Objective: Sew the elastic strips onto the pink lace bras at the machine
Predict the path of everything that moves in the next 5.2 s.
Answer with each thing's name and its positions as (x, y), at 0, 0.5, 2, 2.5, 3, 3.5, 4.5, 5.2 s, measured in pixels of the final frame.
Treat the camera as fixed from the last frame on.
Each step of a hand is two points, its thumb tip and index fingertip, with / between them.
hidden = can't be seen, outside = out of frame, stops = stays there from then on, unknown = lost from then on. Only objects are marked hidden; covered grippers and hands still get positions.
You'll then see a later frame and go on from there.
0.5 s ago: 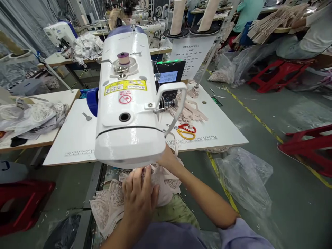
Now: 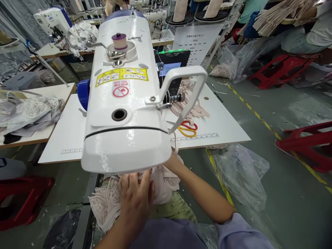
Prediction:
pink lace bra: (158, 185) (159, 181) (159, 185) (165, 198) (164, 194) (161, 196) (151, 195) (152, 194)
left hand: (149, 181)/(149, 166) (147, 182)/(147, 167) (142, 176)/(128, 164) (141, 188)/(141, 186) (152, 208)/(154, 221) (143, 208)/(150, 216) (40, 179)/(39, 184) (137, 204)/(129, 219)

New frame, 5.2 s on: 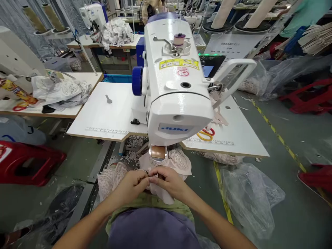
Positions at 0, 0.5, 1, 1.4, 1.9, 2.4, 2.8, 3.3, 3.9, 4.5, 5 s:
pink lace bra: (165, 173) (153, 176) (156, 170) (159, 169) (156, 167) (155, 166) (156, 169) (158, 167) (158, 167) (161, 166) (164, 164)
left hand: (151, 177)/(143, 187) (161, 197)/(167, 194) (147, 181)/(149, 170) (154, 176)/(158, 175) (151, 184)/(152, 190) (142, 173)/(144, 173) (148, 174)/(148, 172) (151, 180)/(152, 175) (153, 181)/(154, 179) (153, 175)/(154, 171) (157, 180)/(156, 183)
right hand: (149, 177)/(148, 178) (165, 174)/(165, 176) (159, 175)/(158, 178) (157, 178)/(156, 180) (153, 193)/(151, 185) (170, 174)/(168, 176) (152, 179)/(147, 177) (153, 179)/(153, 181) (157, 181)/(157, 185) (160, 180)/(161, 179) (162, 181)/(162, 177)

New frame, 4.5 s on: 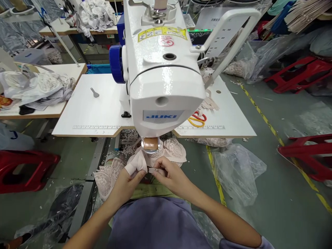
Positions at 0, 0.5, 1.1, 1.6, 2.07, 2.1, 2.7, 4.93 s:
pink lace bra: (155, 158) (157, 156) (159, 158) (157, 156) (147, 153) (147, 152) (148, 150) (151, 156)
left hand: (146, 169)/(148, 164) (151, 173)/(151, 175) (153, 168)/(150, 174) (151, 170)/(152, 167) (141, 179)/(138, 150) (148, 179)/(144, 152) (144, 161)/(151, 147) (150, 156)/(148, 144)
right hand: (155, 173)/(155, 171) (156, 173)/(156, 169) (153, 173)/(156, 173) (158, 168)/(157, 169) (160, 147)/(164, 152) (160, 144)/(166, 149) (157, 144)/(154, 141) unknown

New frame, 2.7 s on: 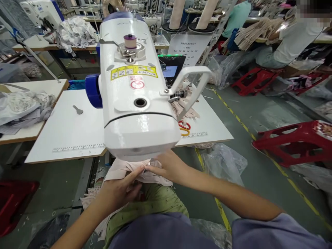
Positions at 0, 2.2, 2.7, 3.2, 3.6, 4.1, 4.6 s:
pink lace bra: (139, 172) (143, 176) (152, 170) (151, 168) (148, 170) (166, 182) (155, 176)
left hand: (136, 183)/(142, 166) (142, 177)/(139, 163) (143, 177)/(141, 160) (141, 176)/(139, 159) (143, 179)/(128, 159) (154, 216)/(161, 202) (147, 182)/(148, 195)

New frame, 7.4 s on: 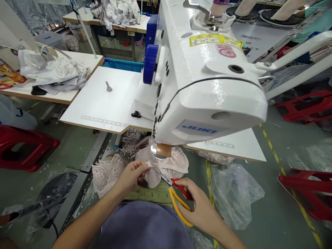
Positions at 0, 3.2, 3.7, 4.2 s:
pink lace bra: (161, 165) (158, 160) (159, 163) (166, 157)
red and yellow scissors: (176, 192) hidden hidden (216, 122)
left hand: (149, 163)/(144, 173) (155, 165)/(157, 150) (155, 164)/(158, 153) (154, 165)/(156, 147)

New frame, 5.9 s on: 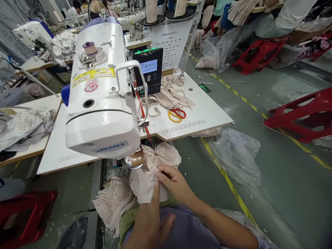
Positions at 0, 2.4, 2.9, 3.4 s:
pink lace bra: (151, 173) (150, 171) (118, 188) (118, 188)
pink lace bra: (113, 199) (113, 199) (112, 209) (154, 217)
right hand: (156, 173)/(155, 179) (205, 141)/(209, 145) (137, 196)/(134, 191) (158, 231)/(170, 233)

